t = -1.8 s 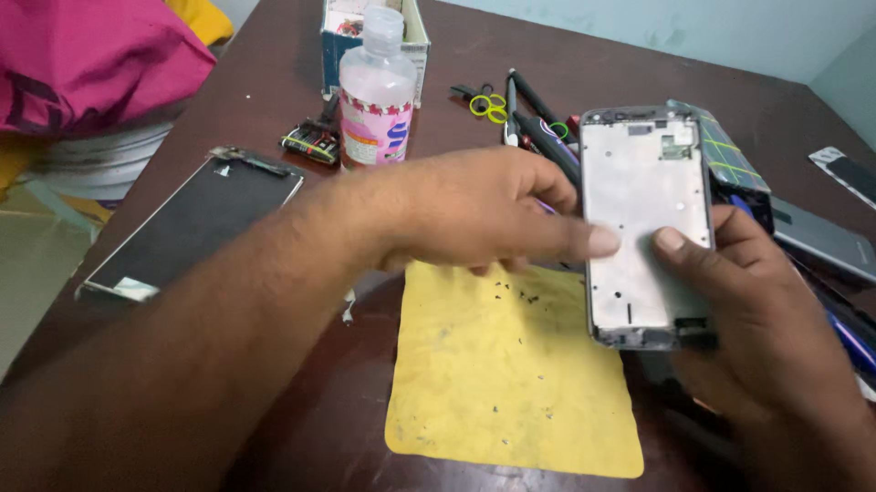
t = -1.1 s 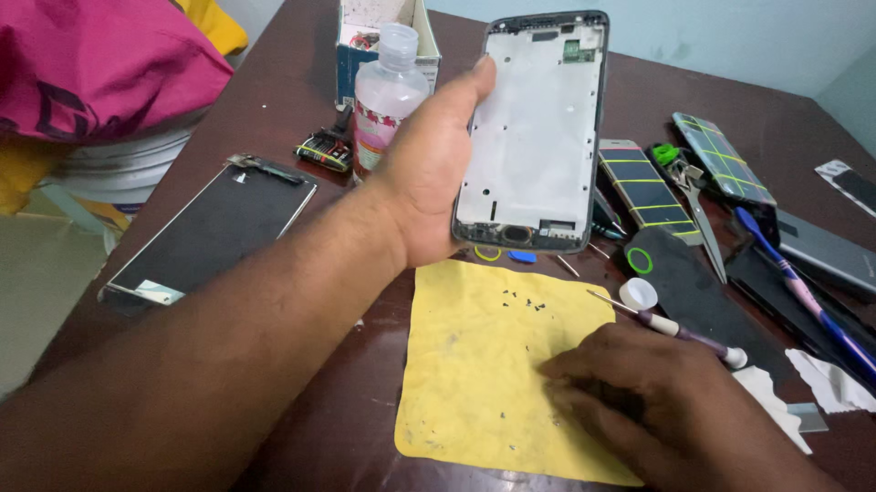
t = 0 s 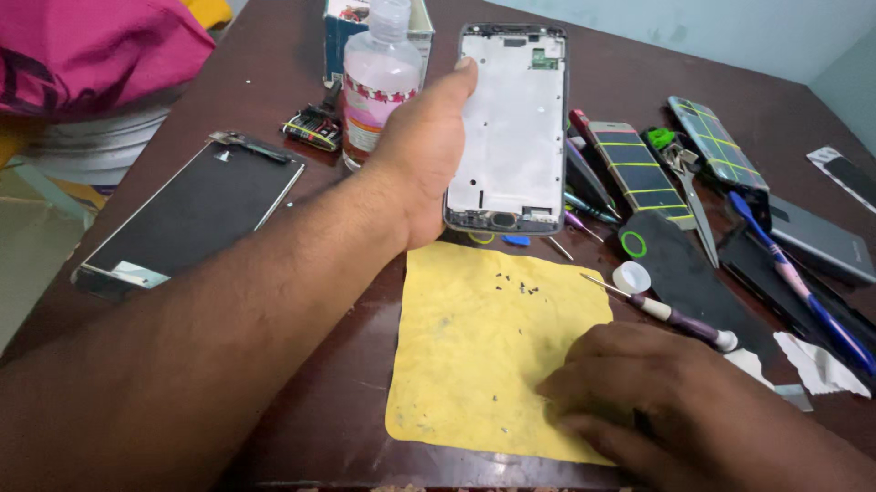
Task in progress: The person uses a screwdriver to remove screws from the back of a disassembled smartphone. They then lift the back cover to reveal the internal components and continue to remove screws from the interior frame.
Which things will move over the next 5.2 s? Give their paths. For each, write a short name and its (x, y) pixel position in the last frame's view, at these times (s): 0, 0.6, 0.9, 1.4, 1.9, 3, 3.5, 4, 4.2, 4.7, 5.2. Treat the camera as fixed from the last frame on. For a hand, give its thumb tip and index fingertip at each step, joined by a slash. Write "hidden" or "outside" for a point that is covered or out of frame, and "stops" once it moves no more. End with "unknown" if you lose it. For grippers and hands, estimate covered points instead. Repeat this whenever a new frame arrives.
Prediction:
left hand: (469, 63)/(506, 89) (462, 64)/(506, 89) (466, 61)/(510, 86) (470, 66)/(505, 96) (472, 68)/(509, 93) (470, 68)/(504, 92) (471, 67)/(512, 94) (473, 69)/(512, 97) (477, 71)/(513, 98) (473, 80)/(527, 105) (465, 61)/(526, 76)
right hand: (582, 436)/(566, 412) (566, 356)/(561, 335) (541, 372)/(526, 346) (531, 448)/(515, 424) (553, 320)/(552, 296) (547, 321)/(545, 294) (573, 489)/(565, 455) (567, 455)/(566, 431) (572, 461)/(566, 443) (589, 480)/(598, 444) (576, 218)/(559, 171)

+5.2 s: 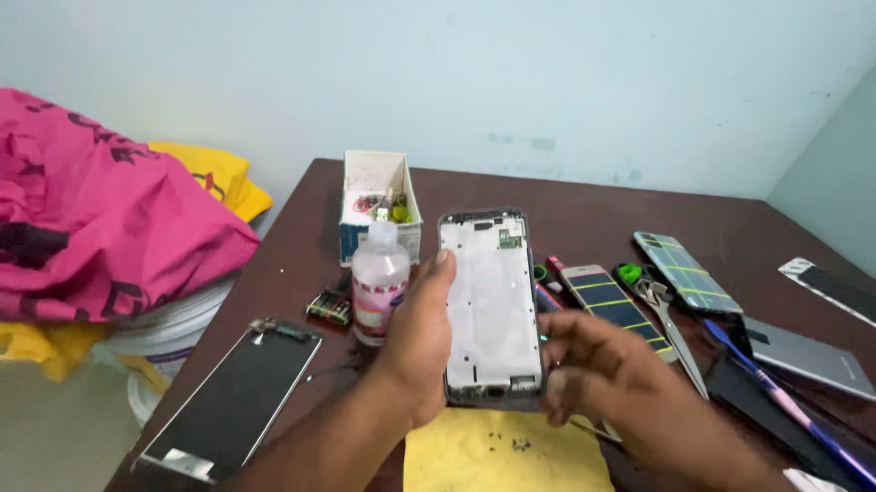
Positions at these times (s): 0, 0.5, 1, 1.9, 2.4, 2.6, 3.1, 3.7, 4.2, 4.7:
disassembled smartphone body with silver inner frame: (491, 307) (462, 303) (456, 300) (457, 307) (458, 306) (474, 300) (472, 291) (448, 278) stops
small metal razor blade: outside outside outside outside outside outside (716, 381) (562, 321) (562, 319) (550, 324)
black and orange screwdriver: hidden outside outside (568, 449) stops
left hand: (445, 255)/(495, 256) (415, 234)/(494, 246) (411, 229)/(485, 235) (422, 234)/(493, 250) (422, 231)/(495, 252) (427, 231)/(508, 249) (428, 213)/(510, 236) (341, 195)/(475, 210) (345, 198)/(479, 210) (359, 200)/(472, 209)
right hand: (552, 373)/(534, 328) (576, 290)/(564, 272) outside outside outside outside (721, 394)/(719, 366) (580, 332)/(588, 308) (582, 329)/(601, 311) (563, 332)/(584, 320)

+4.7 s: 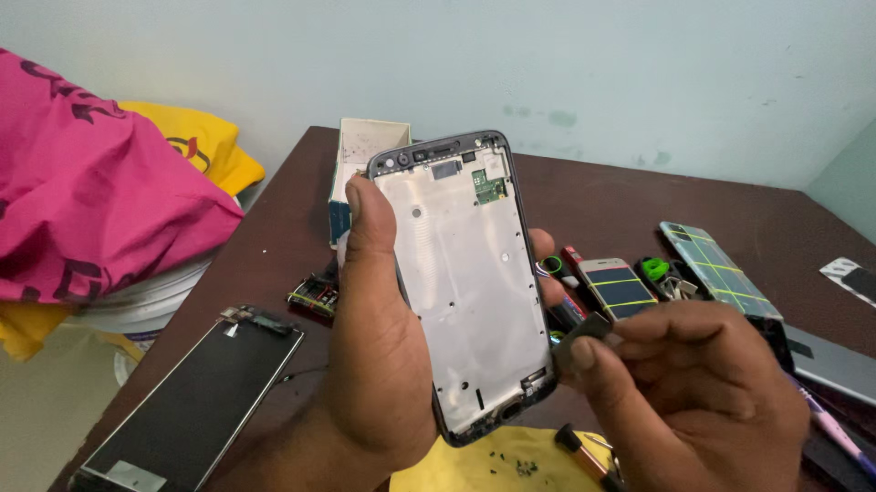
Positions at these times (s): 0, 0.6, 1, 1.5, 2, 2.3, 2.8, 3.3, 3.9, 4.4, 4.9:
disassembled smartphone body with silver inner frame: (463, 284) (476, 303) (478, 310) (478, 319) (473, 312) (482, 334) (493, 338) (496, 335) (491, 337) (492, 341) (485, 337)
small metal razor blade: (583, 342) (560, 342) (564, 345) (554, 348) (561, 334) (590, 313) (568, 321) (571, 324) (565, 323) (559, 322) (575, 322)
left hand: (347, 182)/(491, 195) (376, 200)/(517, 232) (374, 199)/(517, 229) (375, 203)/(521, 243) (370, 199)/(512, 234) (405, 220)/(526, 260) (426, 234)/(522, 256) (422, 245)/(468, 239) (416, 243)/(434, 230) (422, 242)/(459, 242) (431, 240)/(502, 278)
right hand: (595, 346)/(623, 333) (566, 352)/(580, 334) (570, 356)/(579, 332) (558, 351)/(559, 332) (575, 330)/(571, 303) (599, 319)/(604, 286) (576, 334)/(588, 303) (574, 326)/(600, 324) (573, 316)/(587, 309) (567, 315)/(575, 305) (590, 321)/(583, 311)

